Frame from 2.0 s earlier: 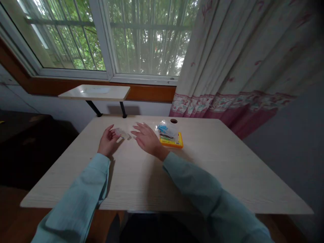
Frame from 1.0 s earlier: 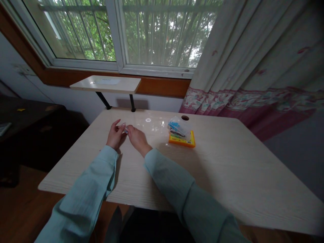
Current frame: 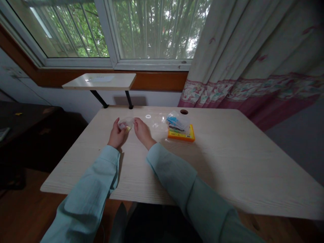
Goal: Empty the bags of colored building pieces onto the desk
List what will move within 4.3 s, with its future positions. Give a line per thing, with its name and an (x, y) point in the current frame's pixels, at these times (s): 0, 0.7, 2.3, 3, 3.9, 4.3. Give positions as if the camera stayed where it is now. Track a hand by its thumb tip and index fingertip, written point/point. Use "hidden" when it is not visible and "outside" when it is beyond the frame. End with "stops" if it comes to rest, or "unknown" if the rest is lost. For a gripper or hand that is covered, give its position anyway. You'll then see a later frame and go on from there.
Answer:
small clear plastic case: (126, 124) (131, 128) (107, 125) stops
clear hinged plastic case: (173, 120) (173, 120) (173, 120) (164, 115) (141, 120) (131, 123)
pale yellow building pieces: (128, 128) (132, 130) stops
blue building pieces: (172, 119) (172, 119) (172, 119) (163, 115) (140, 121) (129, 124)
left hand: (126, 128)/(119, 118) (127, 133)/(131, 124) (99, 129)/(96, 129) (134, 130)/(131, 119) unknown
right hand: (136, 123)/(133, 121) (141, 127)/(139, 126) (170, 109)/(168, 102) (168, 120)/(165, 106) (134, 127)/(130, 123) (135, 133)/(129, 133)

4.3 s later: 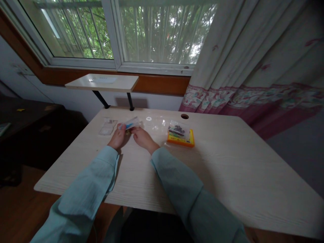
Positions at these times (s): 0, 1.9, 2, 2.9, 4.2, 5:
blue building pieces: (129, 126) (126, 127) (125, 127) (131, 127) (131, 128) (135, 132)
left hand: (125, 125)/(128, 128) (127, 125)/(125, 118) (126, 125)/(125, 118) (125, 125)/(123, 117) (127, 127)/(125, 125) (128, 132)/(129, 126)
right hand: (134, 135)/(128, 134) (133, 127)/(128, 125) (132, 127)/(128, 125) (134, 122)/(132, 123) (143, 127)/(141, 122) (144, 129)/(139, 127)

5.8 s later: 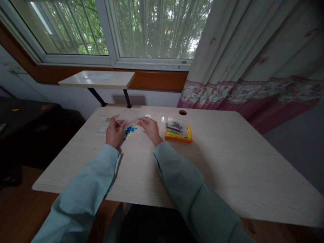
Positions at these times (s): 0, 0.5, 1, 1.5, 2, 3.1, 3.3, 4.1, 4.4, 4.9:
clear hinged plastic case: (129, 122) (129, 118) (116, 117) (117, 116) stops
clear hinged plastic case: (175, 126) (175, 126) (175, 126) (175, 126) (176, 125) hidden hidden (126, 124) stops
left hand: (126, 124)/(120, 115) (120, 121)/(118, 115) (106, 123)/(101, 116) (109, 124)/(103, 116) (118, 125)/(117, 117) (137, 132)/(136, 128) (128, 126)/(128, 124) (129, 126)/(125, 121) (128, 124)/(124, 123) (128, 125)/(126, 123)
right hand: (139, 120)/(138, 120) (139, 117)/(138, 117) (125, 111)/(126, 113) (126, 117)/(127, 109) (175, 131)/(175, 117) unknown

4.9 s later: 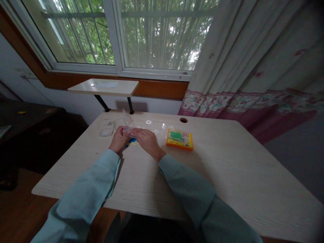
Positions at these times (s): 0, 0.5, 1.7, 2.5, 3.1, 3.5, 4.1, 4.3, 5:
clear hinged plastic case: (129, 132) (132, 133) (134, 130) (135, 130) (135, 128) (143, 120) (142, 120) (142, 117) (134, 116)
blue building pieces: (133, 140) (133, 140) (133, 140) (133, 140) (133, 140) (133, 140) (140, 143) stops
black building pieces: hidden (134, 135) (132, 135) (135, 138) (135, 138) (135, 138) (138, 142) (137, 142) hidden
left hand: (131, 131)/(129, 129) (130, 130)/(130, 130) (131, 131)/(130, 124) (130, 138)/(133, 127) (131, 131)/(131, 128) (135, 136)/(137, 132) (144, 148)/(145, 137) (142, 145)/(145, 139) (142, 145)/(145, 139)
right hand: (135, 136)/(131, 133) (137, 132)/(134, 129) (143, 132)/(142, 132) (144, 131)/(141, 130) (146, 130)/(143, 126) (152, 123)/(150, 120) (152, 122)/(150, 121) (149, 119)/(146, 119) (135, 109)/(137, 115)

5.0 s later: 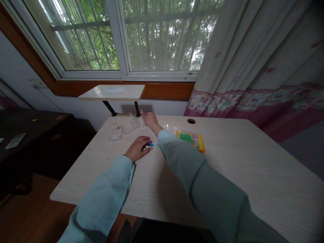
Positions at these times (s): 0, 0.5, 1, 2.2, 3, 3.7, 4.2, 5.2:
clear hinged plastic case: (186, 137) (184, 135) (176, 135) (143, 137) (149, 136) (147, 133) (149, 135) (150, 139)
green building pieces: (186, 137) (182, 136) (177, 135) (145, 139) (153, 140) (149, 141) (154, 151) (154, 151)
left hand: (152, 149)/(153, 142) (151, 148)/(154, 143) (150, 143)/(152, 136) (145, 141)/(143, 135) (144, 139)/(142, 129) (140, 135)/(139, 130) (140, 141)/(142, 134) (140, 143)/(145, 135)
right hand: (142, 113)/(144, 118) (173, 136)/(170, 124) (177, 142)/(174, 128) (149, 141)/(146, 136) (155, 129)/(152, 130) (159, 135)/(156, 129) (161, 138)/(159, 136) (161, 139)/(156, 138)

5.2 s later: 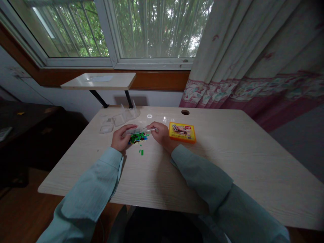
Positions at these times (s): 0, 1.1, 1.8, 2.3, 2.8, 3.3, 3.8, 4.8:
clear hinged plastic case: (140, 130) (143, 111) (139, 106) stops
yellow plastic box with picture label: (182, 132) (182, 132) (182, 132) (179, 132) (149, 123) (137, 129) (138, 126) (139, 122)
left hand: (131, 134)/(135, 126) (145, 145)/(146, 132) (145, 142)/(147, 133) (149, 151)/(151, 137) (141, 138)/(139, 120) (137, 137)/(130, 117) (129, 127)/(134, 120) (129, 129)/(126, 118)
right hand: (153, 130)/(148, 129) (152, 106)/(153, 104) (168, 117)/(165, 113) (181, 141)/(177, 125) (154, 136)/(149, 117) (145, 138)/(138, 123) unknown

